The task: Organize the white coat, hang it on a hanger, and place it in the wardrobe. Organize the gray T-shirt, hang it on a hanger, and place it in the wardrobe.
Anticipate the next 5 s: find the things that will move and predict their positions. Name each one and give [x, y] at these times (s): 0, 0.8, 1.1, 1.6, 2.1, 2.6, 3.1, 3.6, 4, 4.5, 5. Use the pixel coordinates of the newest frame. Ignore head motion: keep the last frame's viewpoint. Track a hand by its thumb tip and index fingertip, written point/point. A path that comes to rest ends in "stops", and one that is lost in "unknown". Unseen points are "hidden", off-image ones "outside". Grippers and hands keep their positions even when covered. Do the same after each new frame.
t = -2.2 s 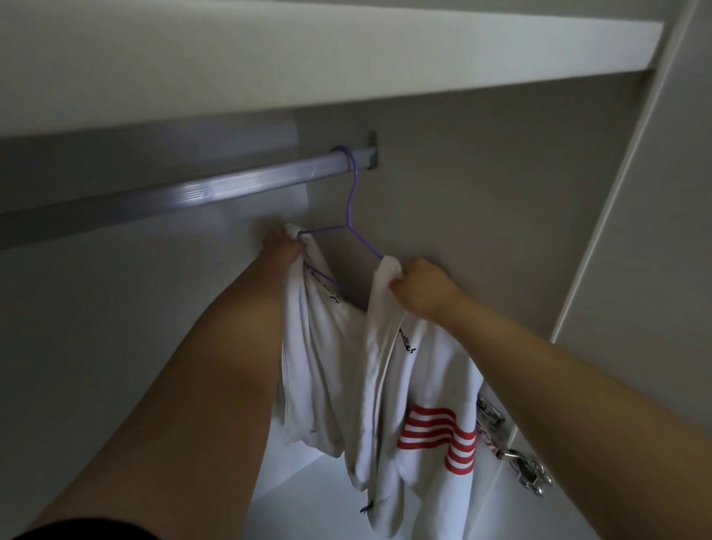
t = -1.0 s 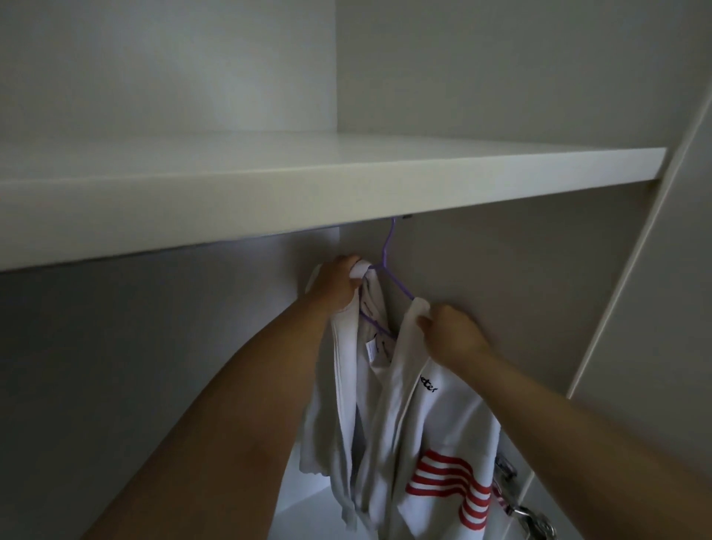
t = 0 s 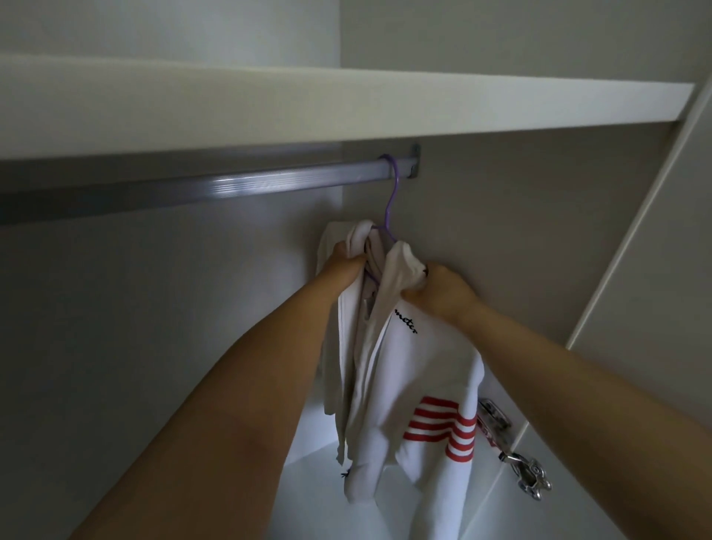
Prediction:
white coat with red sleeve stripes: [395, 367] [397, 390] [391, 407] [375, 461] [375, 461] [375, 461] hidden hidden hidden hidden hidden
left hand: [371, 254]/[358, 249] [352, 287]/[332, 257] [341, 287]/[316, 246] [430, 354]/[423, 288] outside unknown
right hand: [403, 288]/[417, 281] [401, 298]/[424, 258] [398, 305]/[424, 250] [488, 369]/[508, 302] outside unknown

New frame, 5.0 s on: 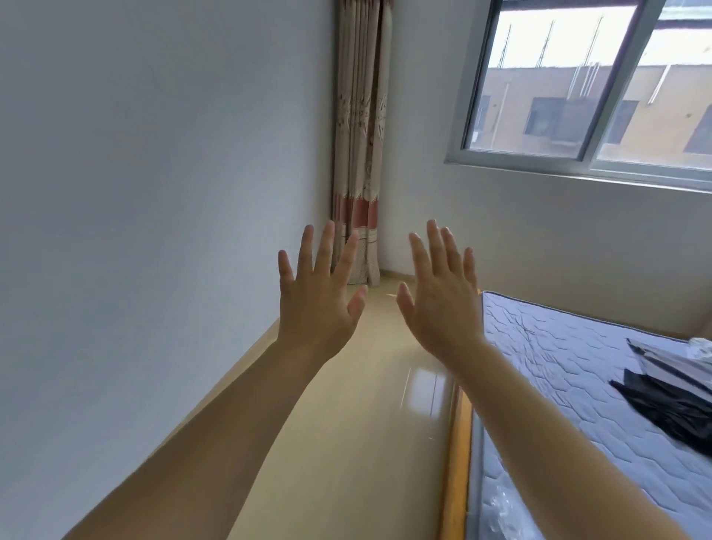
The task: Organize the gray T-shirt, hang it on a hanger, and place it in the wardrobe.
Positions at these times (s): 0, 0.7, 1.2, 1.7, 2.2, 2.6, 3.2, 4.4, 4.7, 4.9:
gray printed T-shirt: [674, 366] [674, 366] [674, 366] [674, 366] [674, 366] [674, 366] [674, 366] [674, 366] outside outside
left hand: [365, 281]/[350, 230] [402, 191]/[401, 175] [441, 184]/[442, 170] [468, 173]/[469, 161] [522, 173]/[528, 163] [595, 187]/[606, 178] outside outside outside outside
right hand: [401, 282]/[415, 233] [420, 189]/[437, 176] [445, 181]/[458, 175] [477, 170]/[489, 168] [529, 171]/[543, 171] [601, 184]/[618, 186] outside outside outside outside

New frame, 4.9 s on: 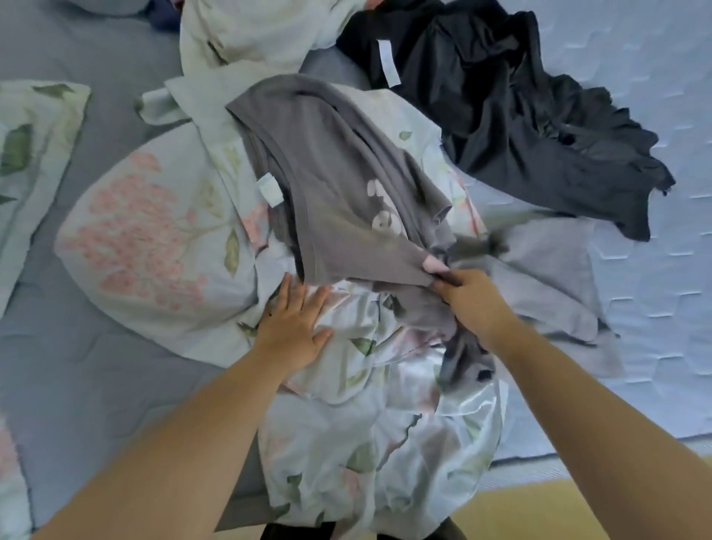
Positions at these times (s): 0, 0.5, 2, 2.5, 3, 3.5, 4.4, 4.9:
gray printed T-shirt: [417, 239] [409, 265] outside outside outside outside outside outside
left hand: [331, 322]/[324, 282] [332, 345]/[301, 298] outside outside outside outside outside outside
right hand: [428, 284]/[418, 284] [377, 314]/[417, 241] outside outside outside outside outside outside

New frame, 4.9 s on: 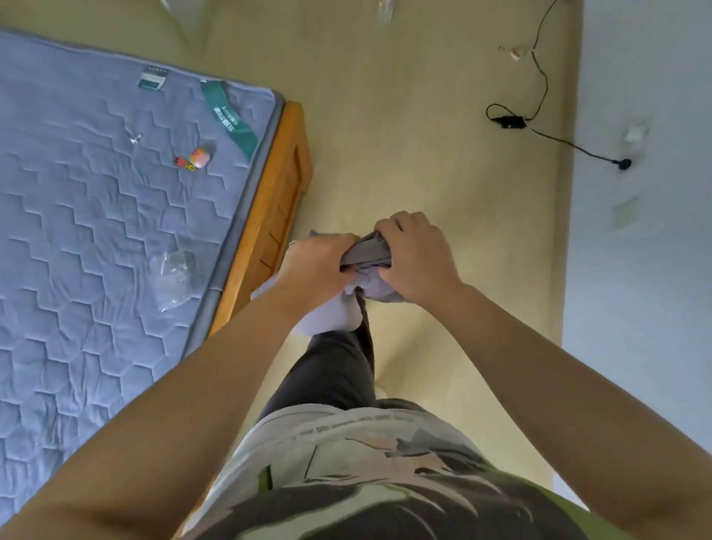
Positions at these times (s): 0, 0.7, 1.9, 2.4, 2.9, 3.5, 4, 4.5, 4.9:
gray printed T-shirt: [350, 278] [232, 37] outside outside outside outside outside outside outside
left hand: [352, 258]/[357, 245] outside outside outside outside outside outside outside outside
right hand: [387, 265]/[386, 237] outside outside outside outside outside outside outside outside

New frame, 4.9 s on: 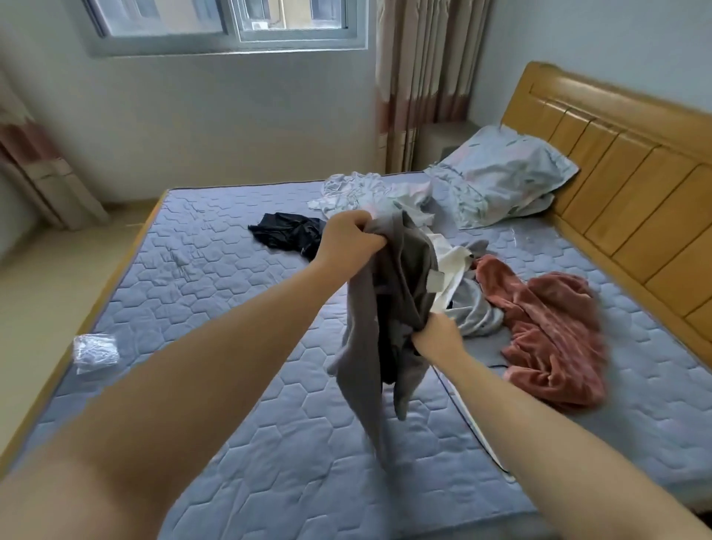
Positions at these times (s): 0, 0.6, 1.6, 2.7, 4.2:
gray printed T-shirt: [387, 312] [357, 403] [349, 406] [351, 408] [381, 404]
left hand: [378, 240]/[364, 244] [279, 335]/[291, 324] [406, 443]/[402, 413] [314, 491]/[297, 485] [409, 453]/[403, 423]
right hand: [410, 330]/[416, 326] [441, 311]/[436, 315] [444, 437]/[449, 428] [413, 490]/[412, 477] [457, 450]/[466, 438]

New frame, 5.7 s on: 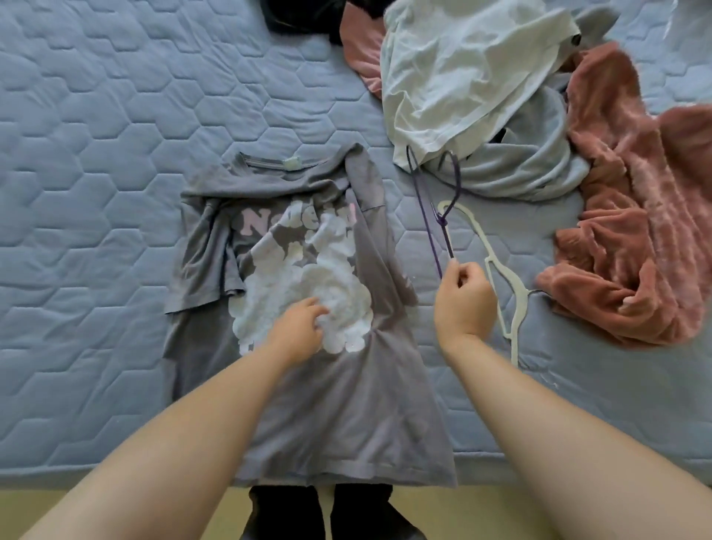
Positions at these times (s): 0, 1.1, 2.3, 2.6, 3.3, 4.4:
gray printed T-shirt: [306, 317] [219, 297] [260, 329] [229, 357] hidden hidden
dark purple wire hanger: [439, 234] [358, 225] [352, 240] [387, 224] hidden hidden
left hand: [316, 324]/[326, 306] [228, 278]/[222, 282] [272, 284]/[267, 290] [280, 227]/[263, 229] unknown
right hand: [459, 258]/[451, 280] [348, 252]/[347, 260] [358, 260]/[350, 269] [392, 230]/[388, 242] unknown

